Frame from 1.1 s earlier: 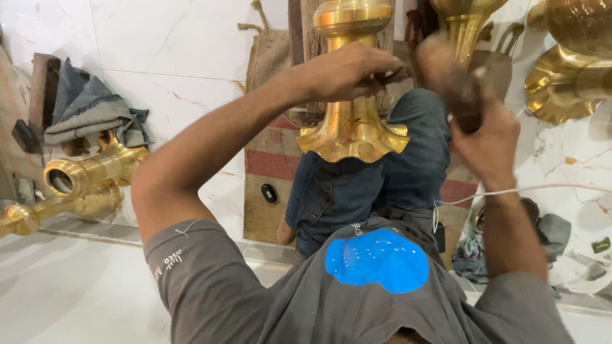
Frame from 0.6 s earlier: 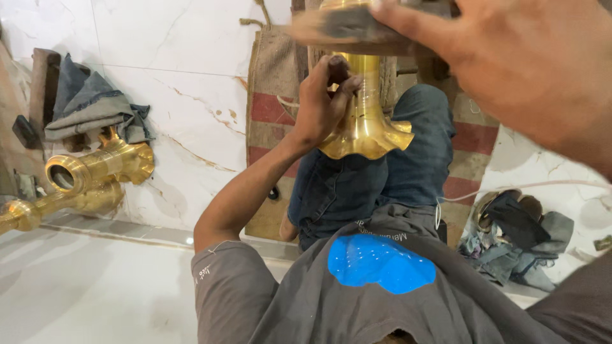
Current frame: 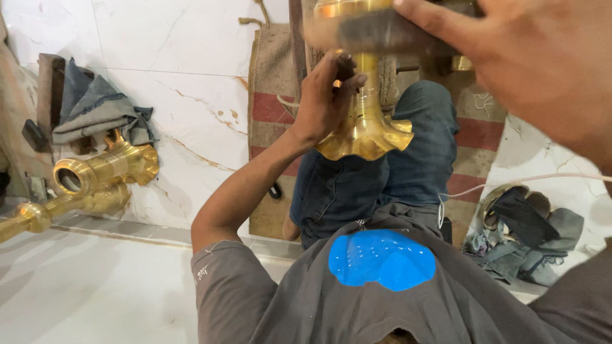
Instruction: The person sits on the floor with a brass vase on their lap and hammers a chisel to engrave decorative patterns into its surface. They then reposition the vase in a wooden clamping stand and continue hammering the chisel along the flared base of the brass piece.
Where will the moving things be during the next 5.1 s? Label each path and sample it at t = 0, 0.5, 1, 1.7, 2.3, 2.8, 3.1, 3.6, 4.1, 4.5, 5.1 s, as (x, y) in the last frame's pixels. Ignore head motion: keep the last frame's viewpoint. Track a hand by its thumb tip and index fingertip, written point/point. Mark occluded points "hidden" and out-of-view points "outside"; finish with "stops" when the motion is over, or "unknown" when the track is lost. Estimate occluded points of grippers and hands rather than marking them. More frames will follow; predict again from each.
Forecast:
wooden mallet stick: (397, 32) (466, 84) (435, 42) (463, 102) (460, 105) (545, 115) (488, 52) (396, 42) (451, 106) (485, 58) (530, 94)
small metal chisel: (343, 65) (405, 81) (374, 57) (402, 94) (394, 90) (398, 85) (376, 66) (344, 60) (291, 84) (299, 68) (407, 73)
brass vase with fluted base: (364, 96) (364, 96) (364, 96) (364, 96) (364, 96) (364, 96) (364, 96) (364, 96) (356, 83) (355, 98) (355, 98)
left hand: (361, 77)/(351, 67) (387, 93)/(404, 80) (376, 79)/(381, 46) (385, 106)/(415, 88) (375, 105)/(402, 85) (381, 100)/(408, 79) (373, 84)/(386, 54) (348, 67)/(343, 46) (298, 81)/(292, 69) (326, 71)/(313, 46) (390, 86)/(418, 67)
right hand: (475, 53)/(439, 4) (461, 119)/(489, 93) (452, 92)/(463, 35) (462, 127)/(488, 115) (459, 130)/(492, 105) (484, 119)/(507, 107) (477, 95)/(500, 59) (464, 64)/(423, 8) (415, 141)/(434, 102) (449, 76)/(494, 32) (471, 109)/(522, 78)

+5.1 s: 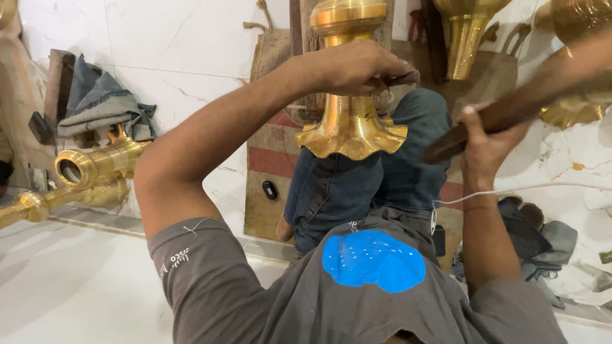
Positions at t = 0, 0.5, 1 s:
wooden mallet stick: (521, 103) (518, 96) (462, 52)
small metal chisel: (402, 78) (400, 79) (377, 68)
left hand: (384, 91)/(412, 73) (382, 89)/(411, 71) (370, 81)/(392, 55)
right hand: (464, 116)/(514, 88) (448, 124)/(487, 96) (470, 94)/(491, 40)

